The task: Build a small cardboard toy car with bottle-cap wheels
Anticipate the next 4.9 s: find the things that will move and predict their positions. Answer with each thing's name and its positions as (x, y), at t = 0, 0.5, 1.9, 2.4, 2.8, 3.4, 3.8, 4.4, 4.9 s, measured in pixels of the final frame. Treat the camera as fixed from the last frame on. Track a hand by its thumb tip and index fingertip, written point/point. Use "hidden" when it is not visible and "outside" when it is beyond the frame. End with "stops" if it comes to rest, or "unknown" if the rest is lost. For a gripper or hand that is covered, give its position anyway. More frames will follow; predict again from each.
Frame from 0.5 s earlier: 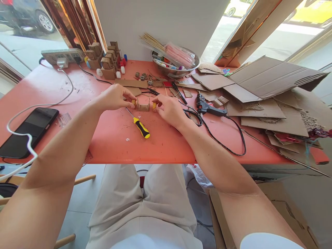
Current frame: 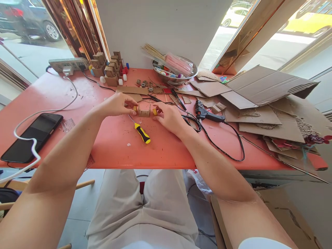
black hot glue gun: (203, 113) (203, 113) (203, 113) (202, 112) (201, 111) (221, 80) (181, 76) (172, 92) (172, 90)
small round cardboard piece: hidden hidden (143, 97) (124, 79) (123, 83) (129, 87) (138, 92) stops
left hand: (135, 113)/(137, 110) (133, 97)/(134, 98) (146, 97)/(146, 97) (129, 77)/(124, 76) (122, 79)/(122, 78) (129, 88)/(128, 83) (137, 91)/(133, 89) (140, 90)/(134, 90) (140, 90)/(133, 91)
right hand: (154, 118)/(147, 107) (152, 116)/(149, 106) (138, 94)/(143, 97) (190, 109)/(186, 104) (209, 116)/(201, 112) (201, 92)/(205, 91) (174, 79)/(170, 105) (154, 97)/(158, 110) (157, 95)/(162, 110)

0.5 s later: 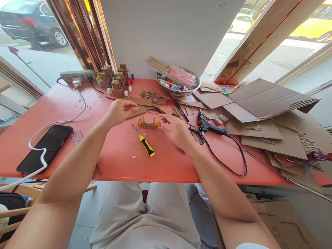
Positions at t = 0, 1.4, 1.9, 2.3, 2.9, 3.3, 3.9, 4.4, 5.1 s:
black hot glue gun: (206, 125) (206, 125) (204, 124) (203, 122) (223, 95) (185, 99) (176, 111) stops
small round cardboard piece: hidden (148, 112) (131, 95) (129, 98) (135, 101) (143, 106) stops
left hand: (138, 109)/(138, 109) (151, 112)/(151, 111) (135, 94)/(130, 92) (128, 93)/(128, 92) (135, 102)/(133, 97) (142, 106)/(138, 103) (145, 107)/(139, 105) stops
right hand: (156, 127)/(153, 117) (143, 110)/(148, 112) (193, 121)/(188, 115) (211, 128)/(204, 123) (204, 106)/(207, 104) (179, 104)/(174, 121) (160, 117)/(162, 125) (162, 116)/(166, 125) (159, 117)/(167, 125)

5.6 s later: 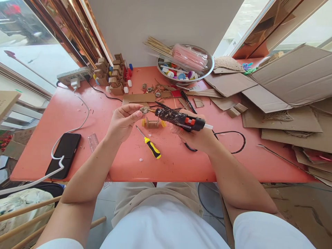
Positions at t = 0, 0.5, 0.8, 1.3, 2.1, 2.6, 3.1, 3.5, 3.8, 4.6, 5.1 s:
black hot glue gun: (180, 119) (181, 119) (180, 121) (201, 113) (200, 117) (198, 117) (197, 115) (211, 113) (216, 118) stops
left hand: (144, 113)/(140, 109) (143, 113)/(140, 109) (145, 113)/(141, 110) (152, 126)/(152, 132) (149, 126)/(151, 128) (150, 127)/(152, 126) (149, 126)/(151, 125) (151, 126)/(153, 124) (154, 124)/(155, 123) (150, 119)/(155, 123) (150, 119)/(153, 124)
right hand: (161, 127)/(177, 127) (162, 126)/(177, 126) (163, 129)/(183, 127) (180, 120)/(192, 120) (178, 124)/(192, 124) (176, 126)/(190, 124) (176, 122)/(193, 121) (207, 123)/(218, 114) (198, 114)/(197, 107) (162, 125)/(153, 123) (161, 126)/(153, 126)

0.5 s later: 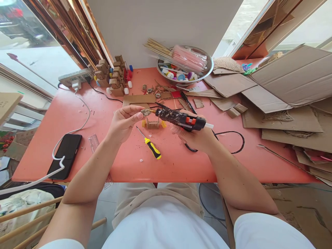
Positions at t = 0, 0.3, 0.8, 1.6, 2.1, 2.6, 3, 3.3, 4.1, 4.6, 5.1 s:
black hot glue gun: (181, 119) (179, 121) (201, 113) (200, 117) (198, 118) (197, 115) (211, 113) (216, 118) stops
left hand: (143, 113)/(140, 110) (146, 113)/(141, 111) (152, 126)/(152, 132) (150, 126)/(152, 129) (151, 128)/(152, 126) (150, 126)/(152, 125) (151, 127)/(154, 124) (154, 124)/(156, 123) (151, 119)/(155, 123) (150, 120)/(154, 124) (149, 120)/(152, 125)
right hand: (162, 126)/(177, 127) (163, 129)/(183, 128) (180, 120)/(192, 120) (178, 124)/(192, 124) (176, 126)/(190, 124) (176, 122)/(193, 121) (207, 123)/(219, 114) (199, 114)/(197, 108) (162, 125)/(153, 123) stops

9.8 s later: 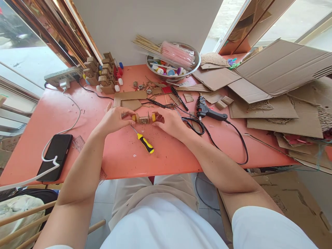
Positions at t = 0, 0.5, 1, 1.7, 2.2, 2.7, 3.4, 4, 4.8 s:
left hand: (135, 122)/(135, 116) (134, 121)/(135, 117) (135, 121)/(136, 117) (134, 122)/(136, 117) (131, 121)/(134, 118) (135, 119)/(137, 112) (143, 116)/(147, 123) (141, 118)/(145, 125) (141, 117)/(144, 122)
right hand: (153, 123)/(147, 116) (155, 121)/(145, 119) (153, 122)/(145, 119) (153, 121)/(145, 119) (154, 121)/(147, 119) (154, 122)/(147, 119) (154, 122)/(149, 118) (150, 123)/(151, 118) (147, 121)/(143, 116)

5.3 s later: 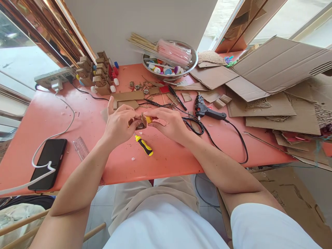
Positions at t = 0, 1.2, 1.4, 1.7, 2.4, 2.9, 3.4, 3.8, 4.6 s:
left hand: (138, 119)/(140, 123) (137, 116)/(140, 122) (138, 116)/(140, 122) (140, 113)/(142, 120) (129, 124)/(131, 113) (130, 121)/(135, 117) (129, 121)/(135, 117) (134, 122)/(138, 112) (136, 123)/(139, 115)
right hand: (145, 122)/(139, 117) (144, 122)/(139, 116) (145, 121)/(141, 117) (147, 119)/(145, 108) (148, 124)/(141, 111) stops

